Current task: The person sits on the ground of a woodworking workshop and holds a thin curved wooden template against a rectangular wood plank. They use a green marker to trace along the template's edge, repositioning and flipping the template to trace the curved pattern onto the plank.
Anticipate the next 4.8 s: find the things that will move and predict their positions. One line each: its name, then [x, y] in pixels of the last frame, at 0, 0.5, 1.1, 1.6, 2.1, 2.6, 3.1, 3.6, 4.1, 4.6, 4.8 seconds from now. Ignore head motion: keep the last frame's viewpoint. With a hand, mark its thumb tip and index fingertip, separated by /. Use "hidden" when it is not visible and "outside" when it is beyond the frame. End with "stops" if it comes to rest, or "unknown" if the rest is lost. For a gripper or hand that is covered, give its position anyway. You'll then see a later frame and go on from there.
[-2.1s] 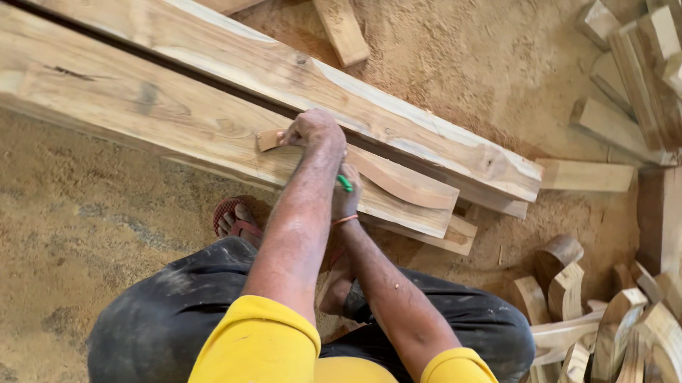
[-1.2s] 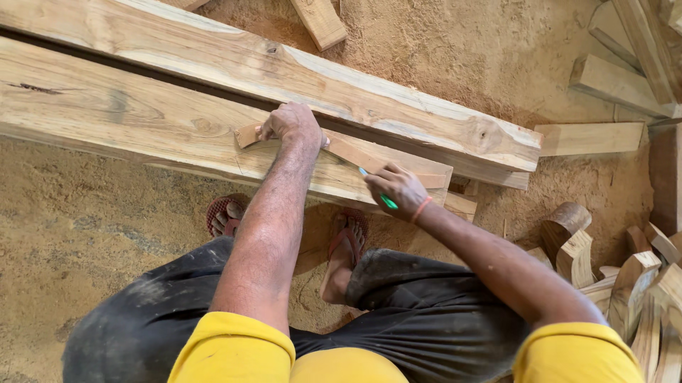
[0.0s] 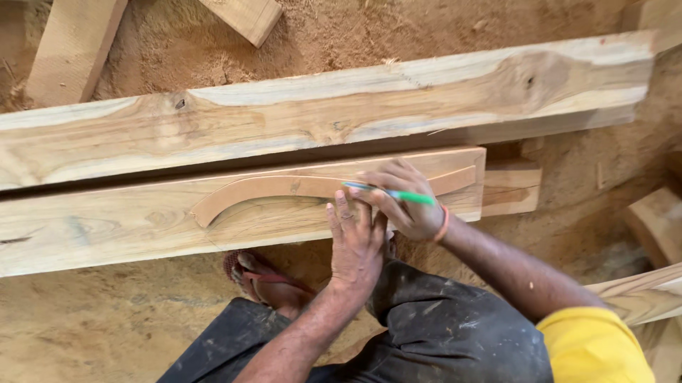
thin curved wooden template: [332, 188] [333, 192] [326, 201] [329, 195] [321, 195] [306, 196] [310, 197] [305, 194] stops
green marker pen: [389, 193] [299, 171] [249, 177] [193, 182] [311, 181] [450, 182] [486, 166] [511, 191] [483, 209] [484, 212] [493, 224]
left hand: [377, 231]/[377, 194] [367, 233]/[370, 202] [368, 230]/[368, 203] [364, 232]/[367, 204] [369, 236]/[366, 197] [345, 234]/[370, 202] [348, 234]/[368, 202] [350, 234]/[364, 200] [362, 241]/[364, 201] stops
right hand: [374, 194]/[364, 178] [283, 181]/[280, 175] [236, 191]/[236, 182] [186, 203]/[192, 195] [306, 195]/[299, 185] [434, 190]/[433, 185] [463, 171]/[464, 175] [502, 181]/[492, 180] [473, 206]/[472, 195] [474, 210]/[472, 199] [487, 216]/[476, 213]

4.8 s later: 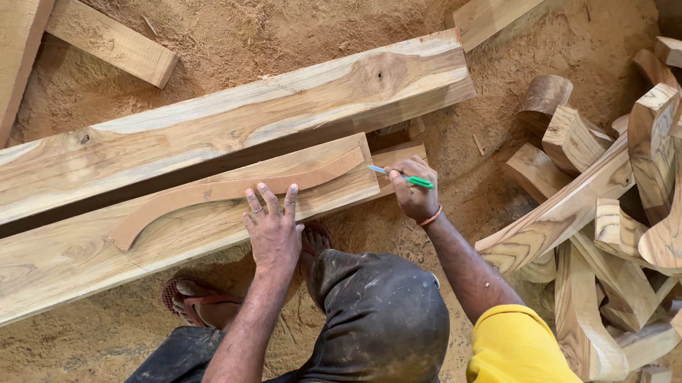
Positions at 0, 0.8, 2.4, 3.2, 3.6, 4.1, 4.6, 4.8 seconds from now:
thin curved wooden template: [234, 189] [239, 184] [240, 193] [56, 217] [71, 285] [206, 216] [207, 208] [205, 214]
green marker pen: [402, 177] [334, 199] [306, 180] [195, 173] [325, 131] [412, 111] [322, 136] [322, 154]
rectangular wood plank: [77, 257] [77, 257] [77, 257] [130, 235] [170, 217] [286, 183] [283, 188] [263, 199]
left hand: [303, 227]/[292, 185] [284, 216]/[285, 179] [191, 218]/[159, 192] [67, 245]/[57, 244] [31, 347]/[2, 333] [180, 246]/[165, 226] [131, 285]/[91, 272] [115, 276]/[102, 266]
right hand: [394, 170]/[387, 171] [320, 200]/[316, 197] [294, 188]/[292, 181] [236, 247]/[199, 180] [347, 184]/[316, 135] [412, 168]/[397, 101] [314, 162]/[313, 141] [315, 182]/[314, 159]

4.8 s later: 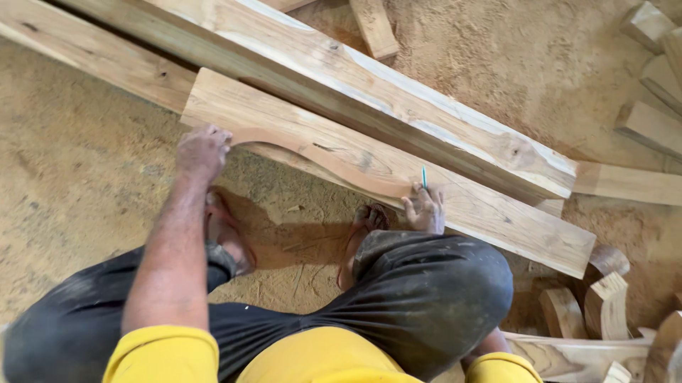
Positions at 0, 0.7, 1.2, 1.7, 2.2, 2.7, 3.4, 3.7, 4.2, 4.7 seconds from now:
thin curved wooden template: [320, 157] [314, 156] [309, 159] [307, 158] [305, 158] [304, 160] [303, 156] [308, 150] [308, 143] [321, 143]
green marker pen: [424, 183] [434, 209] [424, 210] [421, 207] [421, 207] [419, 209] [421, 206] [426, 190] [427, 181] [436, 169]
left hand: [231, 146]/[229, 134] [228, 145]/[223, 123] [220, 137]/[220, 130] [217, 136]/[214, 132] [217, 136]/[213, 134] [212, 136]/[210, 139] [213, 142]/[210, 122] [216, 147]/[211, 121] [218, 127]/[214, 118] [242, 94]/[235, 91]
right hand: [403, 198]/[415, 182] [410, 212]/[419, 206] [405, 214]/[413, 209] [399, 213]/[408, 208] [398, 212]/[407, 208] [398, 215]/[406, 210] [401, 205]/[408, 202] [406, 194]/[414, 189] [406, 188]/[417, 181] [416, 170]/[425, 166]

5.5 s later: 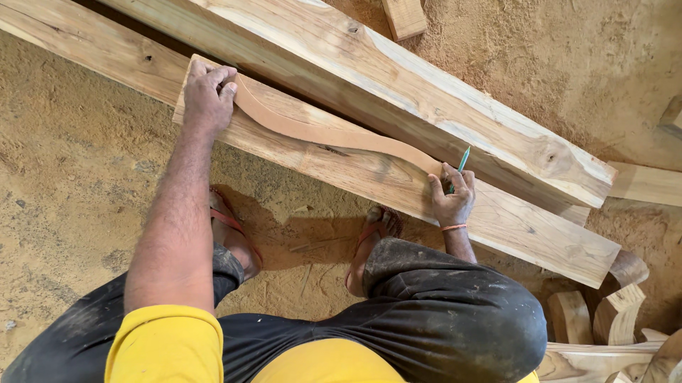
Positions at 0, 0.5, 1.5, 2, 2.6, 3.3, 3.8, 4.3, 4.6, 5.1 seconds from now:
green marker pen: [459, 169] [460, 170] [479, 185] [453, 176] [450, 177] [453, 176] [452, 175] [451, 174] [452, 173] [444, 172]
left hand: [236, 84]/[236, 72] [236, 85]/[234, 74] [219, 96]/[220, 87] [225, 88]/[223, 79] [226, 87]/[223, 80] [229, 85]/[227, 79] [230, 83]/[225, 76] [230, 82]/[221, 77] [229, 83]/[222, 78] [219, 81]/[213, 77]
right hand: [429, 177]/[444, 166] [428, 178]/[444, 167] [454, 182]/[460, 175] [424, 185]/[436, 174] [423, 187]/[435, 177] [426, 185]/[437, 176] [424, 185]/[436, 174] [423, 183]/[436, 172] [423, 183]/[435, 172] [418, 184]/[430, 174]

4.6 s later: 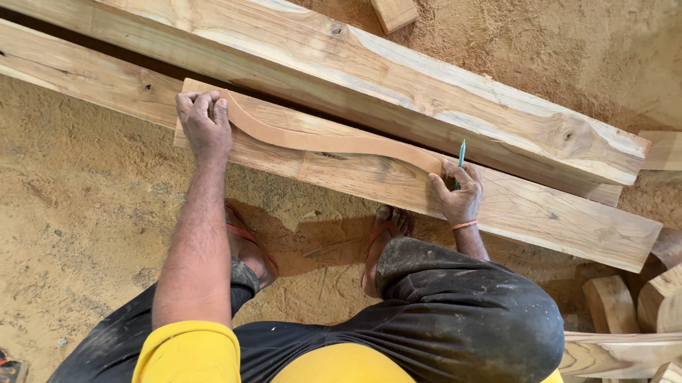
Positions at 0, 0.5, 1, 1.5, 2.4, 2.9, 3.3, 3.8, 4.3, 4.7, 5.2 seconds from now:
thin curved wooden template: [328, 144] [321, 142] [326, 135] [336, 140] [333, 140] [330, 140] [327, 143] [324, 144] [323, 145] [331, 139] [319, 130]
green marker pen: [460, 163] [453, 162] [457, 154] [457, 157] [455, 160] [456, 158] [453, 161] [452, 163] [454, 164] [438, 125] [244, 43]
left hand: [226, 99]/[220, 96] [217, 99]/[211, 96] [161, 87]/[162, 76] [282, 137]/[240, 105] [285, 148]/[232, 105] [236, 119]/[224, 99] [265, 140]/[220, 103] [274, 144]/[213, 101] [290, 146]/[219, 100] [298, 140]/[228, 97] [306, 137]/[234, 94]
right hand: [431, 176]/[443, 164] [427, 177]/[438, 166] [429, 168]/[441, 155] [429, 172]/[441, 160] [425, 173]/[437, 161] [425, 172]/[437, 160] [423, 175]/[435, 162] [421, 176]/[434, 163] [424, 178]/[436, 167] [429, 144]/[434, 108] [222, 57]/[228, 61]

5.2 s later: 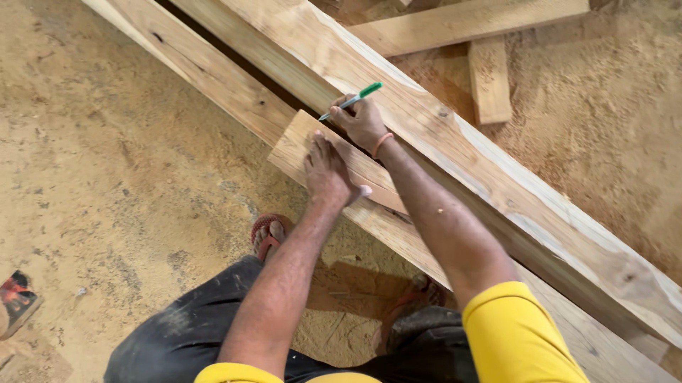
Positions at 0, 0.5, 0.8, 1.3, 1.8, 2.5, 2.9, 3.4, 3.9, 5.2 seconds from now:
thin curved wooden template: [384, 191] [378, 190] [383, 192] [383, 197] [397, 207] [402, 183] [409, 184] [411, 187] [409, 195] [371, 201]
green marker pen: [351, 101] [330, 101] [343, 93] [349, 133] [380, 179] [323, 177] [320, 152] [337, 175] [403, 226] [455, 251]
left hand: [369, 193]/[321, 136] [373, 191]/[328, 136] [374, 190]/[328, 137] [368, 192]/[326, 137] [367, 195]/[318, 139] [367, 173]/[345, 143] [362, 163]/[346, 142] [364, 166]/[348, 143] [373, 182]/[340, 137] [352, 191]/[342, 158]
right hand: [328, 107]/[330, 111] [312, 114]/[318, 118] [330, 105]/[336, 113] [333, 124]/[332, 127] [372, 182]/[370, 183] [323, 203]/[312, 192] [318, 163]/[312, 149] [332, 198]/[330, 181] [398, 233]/[390, 215] [448, 263]/[447, 249]

